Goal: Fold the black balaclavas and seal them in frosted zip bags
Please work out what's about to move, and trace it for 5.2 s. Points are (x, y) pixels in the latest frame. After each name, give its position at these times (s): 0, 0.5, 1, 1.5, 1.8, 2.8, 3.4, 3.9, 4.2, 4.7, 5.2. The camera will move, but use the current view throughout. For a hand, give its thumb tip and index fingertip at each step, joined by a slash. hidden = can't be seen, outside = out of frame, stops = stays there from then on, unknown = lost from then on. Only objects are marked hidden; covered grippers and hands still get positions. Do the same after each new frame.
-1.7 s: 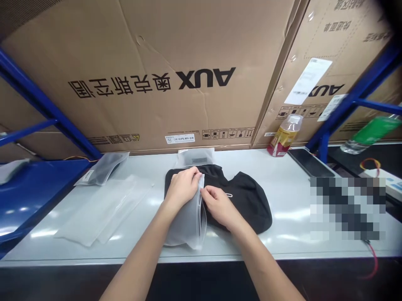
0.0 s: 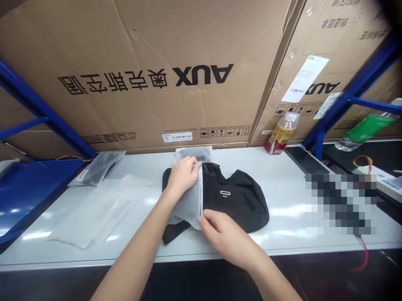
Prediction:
frosted zip bag with a folded balaclava: (187, 203) (208, 189) (203, 197) (204, 162) (202, 148) (197, 150) stops
black balaclava with white logo: (220, 199) (220, 199) (220, 199) (220, 199) (220, 199) (213, 197) (206, 198) (206, 196) (208, 195) (213, 193) (215, 194)
left hand: (201, 164)/(199, 170) (213, 187)/(210, 173) (215, 212)/(213, 184) (198, 172)/(210, 163) (201, 153)/(207, 146) (178, 177)/(181, 170) (173, 173)/(178, 173) (170, 236)/(180, 219) (164, 203)/(170, 200) (204, 203)/(209, 186) (174, 210)/(177, 213)
right hand: (199, 215)/(212, 229) (221, 193)/(217, 198) (214, 188)/(210, 175) (239, 208)/(232, 188) (240, 209)/(230, 194) (224, 170)/(223, 166) (226, 175)/(218, 175) (257, 230)/(245, 217) (255, 199)/(248, 198) (248, 195)/(244, 191) (266, 213)/(261, 213)

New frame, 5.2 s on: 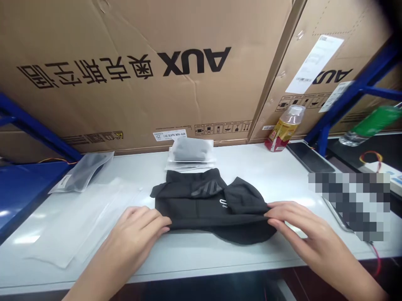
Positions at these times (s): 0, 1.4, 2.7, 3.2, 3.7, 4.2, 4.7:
black balaclava with white logo: (210, 207) (201, 209) stops
frosted zip bag: (66, 230) (66, 230) (66, 230) (76, 223) (106, 233) (165, 251) (163, 230)
left hand: (164, 223)/(168, 225) (182, 222)/(187, 199) (203, 210)/(203, 187) (105, 219)/(98, 215) unknown
right hand: (269, 223)/(264, 222) (230, 209)/(221, 203) (206, 203)/(203, 183) (256, 195)/(245, 185) (222, 216)/(215, 220) (198, 231)/(215, 253) (200, 193)/(216, 198)

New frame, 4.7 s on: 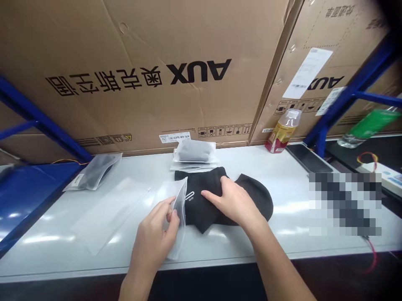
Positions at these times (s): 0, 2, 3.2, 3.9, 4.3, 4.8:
black balaclava with white logo: (205, 201) (213, 207) (215, 209) (206, 228) (202, 217) (200, 220)
frosted zip bag: (173, 219) (103, 212) (103, 224) stops
frosted zip bag: (107, 215) (120, 206) (149, 207) (175, 211) (177, 204) (178, 213)
left hand: (175, 210)/(180, 212) (113, 209)/(107, 216) (147, 220)/(149, 211) (177, 210)/(185, 214) (186, 211)/(190, 206) (184, 206)/(185, 194)
right hand: (205, 190)/(219, 195) (216, 198)/(215, 180) (219, 198)/(217, 182) (207, 218)/(204, 201) (203, 202)/(209, 183) (204, 239)/(189, 218)

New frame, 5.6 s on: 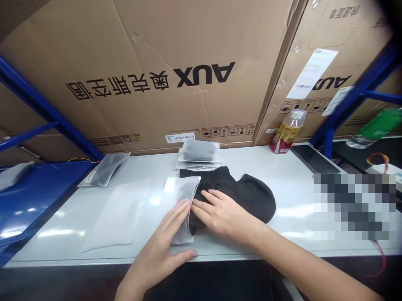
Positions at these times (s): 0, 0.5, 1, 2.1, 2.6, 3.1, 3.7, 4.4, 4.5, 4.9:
black balaclava with white logo: (200, 211) (198, 209) (196, 209) (195, 213) (191, 214) (183, 207) (179, 203) (178, 202) (178, 202) (175, 201)
frosted zip bag: (179, 207) (176, 205) (175, 206) (170, 213) (180, 209) (178, 205) (175, 203) (174, 201) stops
left hand: (189, 241)/(191, 206) (183, 227)/(189, 202) (181, 226)/(190, 205) (182, 213)/(187, 200) (194, 225)/(194, 198) (193, 224)/(194, 197) (181, 228)/(189, 207) (190, 209)/(194, 203) (191, 203)/(195, 205) (187, 197)/(196, 187)
right hand: (203, 215)/(191, 206) (197, 213)/(189, 205) (199, 225)/(183, 211) (190, 208)/(193, 204) (193, 204)/(188, 189) (201, 195)/(179, 189) (204, 216)/(199, 202) (207, 202)/(205, 197) (206, 198)/(205, 196) (200, 198)/(203, 187)

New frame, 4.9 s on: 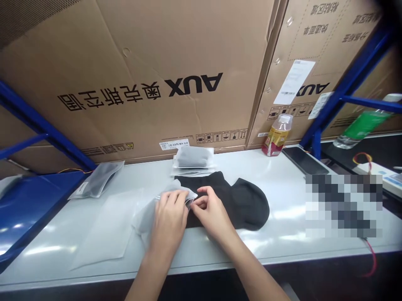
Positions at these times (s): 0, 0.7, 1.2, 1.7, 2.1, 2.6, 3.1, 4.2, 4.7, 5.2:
black balaclava with white logo: (168, 211) (170, 222) (170, 228) (174, 230) (173, 229) (175, 224) (173, 213) (176, 223) (175, 212) (176, 211)
frosted zip bag: (165, 211) (169, 222) (169, 228) (172, 230) (172, 229) (173, 224) (172, 213) (175, 223) (173, 212) (174, 211)
left hand: (181, 205)/(190, 195) (199, 192)/(199, 196) (194, 189)/(198, 186) (190, 186)/(191, 184) (187, 183)/(190, 182) (185, 185)/(188, 181) (173, 229)/(182, 204) (189, 183)/(190, 183) (180, 229)/(189, 206) (172, 231)/(188, 201)
right hand: (194, 206)/(196, 194) (195, 198)/(197, 195) (194, 193)/(195, 198) (192, 202)/(197, 209) (190, 213)/(193, 217) (188, 213)/(193, 216) (189, 213)/(194, 217) (191, 215)/(196, 219) stops

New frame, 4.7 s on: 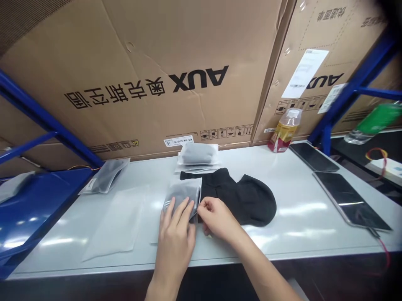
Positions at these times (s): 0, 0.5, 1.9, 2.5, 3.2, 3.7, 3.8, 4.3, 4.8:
black balaclava with white logo: (181, 207) (182, 206) (180, 219) (195, 196) (199, 152) (195, 150) stops
frosted zip bag: (180, 207) (181, 206) (179, 219) (194, 196) (199, 152) (195, 150) stops
black balaclava with white lettering: (229, 196) (229, 196) (229, 196) (229, 196) (227, 199) (220, 210) (219, 211) (218, 215) (217, 215)
left hand: (186, 224)/(195, 201) (179, 226)/(194, 196) (193, 178)/(192, 185) (198, 216)/(199, 189) (198, 158)/(204, 145) (204, 231)/(211, 207) (198, 224)/(206, 204) (181, 190)/(184, 191) (180, 216)/(190, 213)
right hand: (198, 211)/(203, 216) (197, 211)/(202, 216) (196, 211)/(204, 221) (204, 198)/(206, 200) (254, 195)/(262, 179) (265, 215)/(255, 214) (264, 224)/(257, 225) (238, 202)/(236, 206) (235, 202)/(226, 201)

